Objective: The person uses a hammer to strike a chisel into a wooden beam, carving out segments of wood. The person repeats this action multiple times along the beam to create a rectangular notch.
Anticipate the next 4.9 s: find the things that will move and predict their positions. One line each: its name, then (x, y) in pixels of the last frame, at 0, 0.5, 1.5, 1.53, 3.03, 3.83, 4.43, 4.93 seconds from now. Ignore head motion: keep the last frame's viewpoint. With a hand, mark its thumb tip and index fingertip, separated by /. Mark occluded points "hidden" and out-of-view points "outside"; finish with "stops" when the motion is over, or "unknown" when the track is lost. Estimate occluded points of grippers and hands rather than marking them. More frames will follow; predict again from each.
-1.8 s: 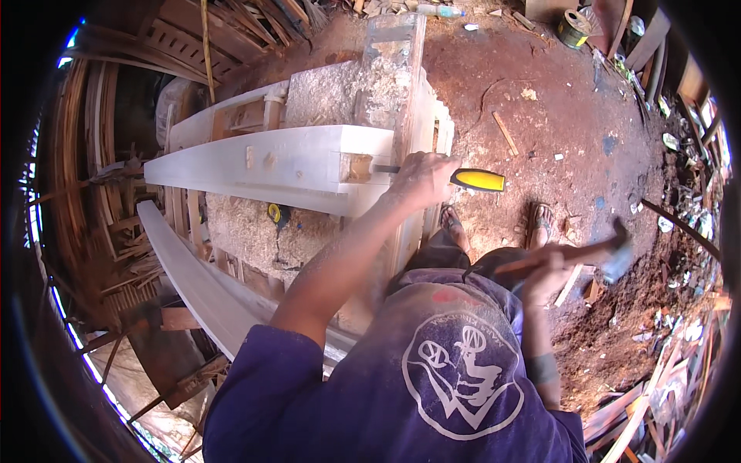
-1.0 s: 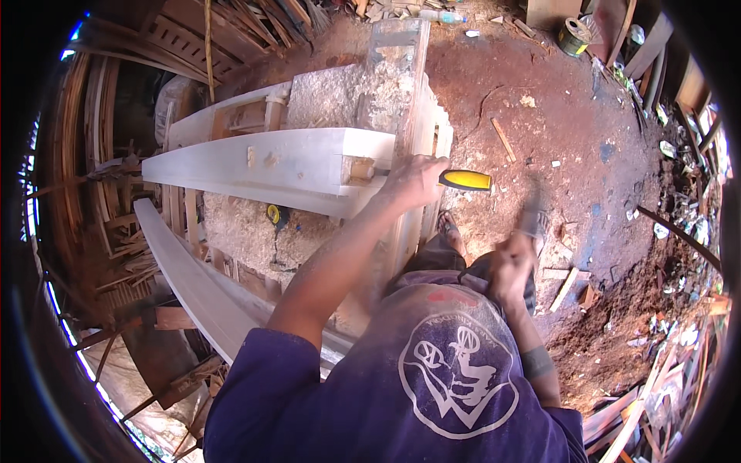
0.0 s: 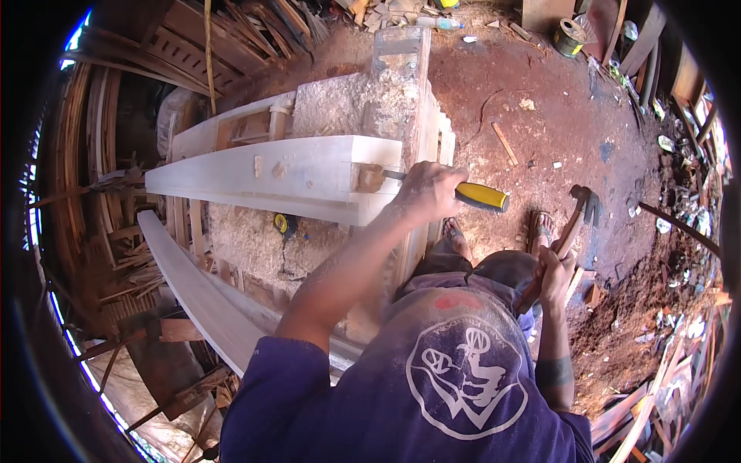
yellow and black handled chisel: (460, 189) (464, 180) (468, 178) (460, 179) (442, 175) (446, 174) (442, 176) (438, 185)
claw hammer with wooden handle: (570, 234) (599, 248) (551, 239) (511, 227) (565, 227) (523, 217) (627, 255) (556, 236)
left hand: (455, 193)/(460, 184) (465, 187)/(465, 173) (457, 181)/(461, 171) (454, 182)/(458, 172) (450, 173)/(450, 169) (447, 179)/(449, 171) (447, 179)/(444, 173) (433, 187)/(439, 179)
right hand: (545, 246)/(549, 255) (580, 240)/(581, 252) (528, 242)/(530, 246) (522, 244)/(523, 246) (544, 243)/(546, 247) (517, 240)/(522, 237) (579, 237)/(577, 247) (526, 245)/(527, 253)

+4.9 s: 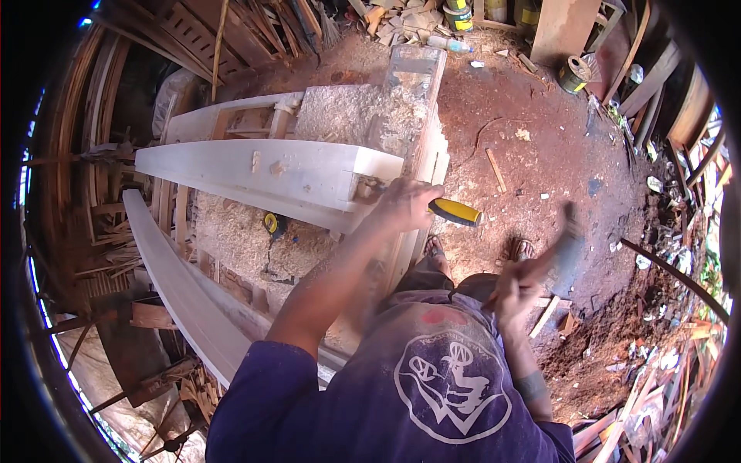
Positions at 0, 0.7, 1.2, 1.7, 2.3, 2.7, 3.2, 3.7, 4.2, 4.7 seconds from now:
yellow and black handled chisel: (434, 205) (436, 215) (448, 218) (450, 220) (448, 214) (444, 216) (443, 213) (433, 219) (304, 161) (306, 183)
claw hammer with wooden handle: (542, 264) (544, 246) (559, 260) (563, 264) (600, 294) (591, 288) (564, 289) (482, 250) (562, 232) (520, 183)
left hand: (429, 206)/(436, 199) (447, 209)/(438, 213) (453, 221)/(454, 209) (458, 214)/(453, 210) (453, 210)/(446, 211) (438, 216)/(446, 203) (435, 218)/(440, 200) (430, 217)/(432, 206) (317, 130)/(318, 154) (323, 160)/(322, 173)
right hand: (512, 269)/(513, 277) (521, 260)/(525, 265) (535, 266)/(538, 276) (542, 270)/(545, 278) (566, 283)/(560, 290) (551, 280)/(553, 288) (531, 283)/(533, 285) (484, 270)/(488, 263) (539, 245)/(542, 251) (510, 202)/(518, 204)

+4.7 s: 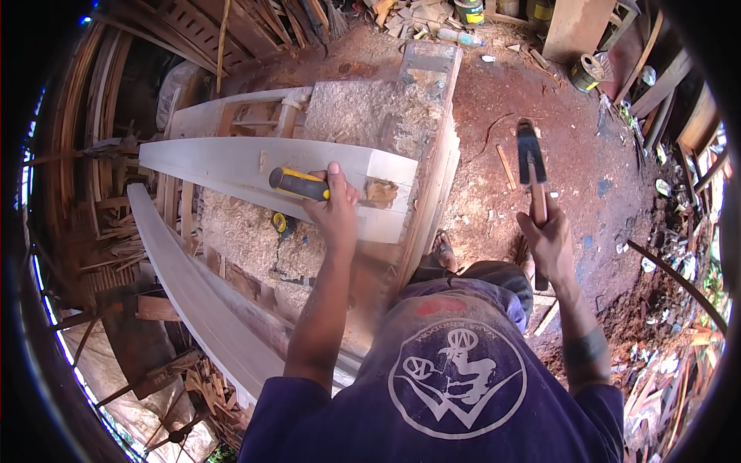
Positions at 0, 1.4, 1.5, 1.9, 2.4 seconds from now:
yellow and black handled chisel: (317, 189) (308, 210) (307, 211) (319, 201) (347, 281)
claw hammer with wooden handle: (537, 194) (142, 137) (230, 175) (363, 108) (540, 163)
left hand: (335, 165)/(333, 179) (338, 191)/(330, 190) (344, 187)/(337, 186) (337, 187)/(329, 195) (359, 251)/(352, 251)
right hand: (526, 213)/(533, 215) (313, 132)/(311, 118) (350, 157)/(339, 141) (439, 135)/(430, 124) (533, 190)/(543, 189)

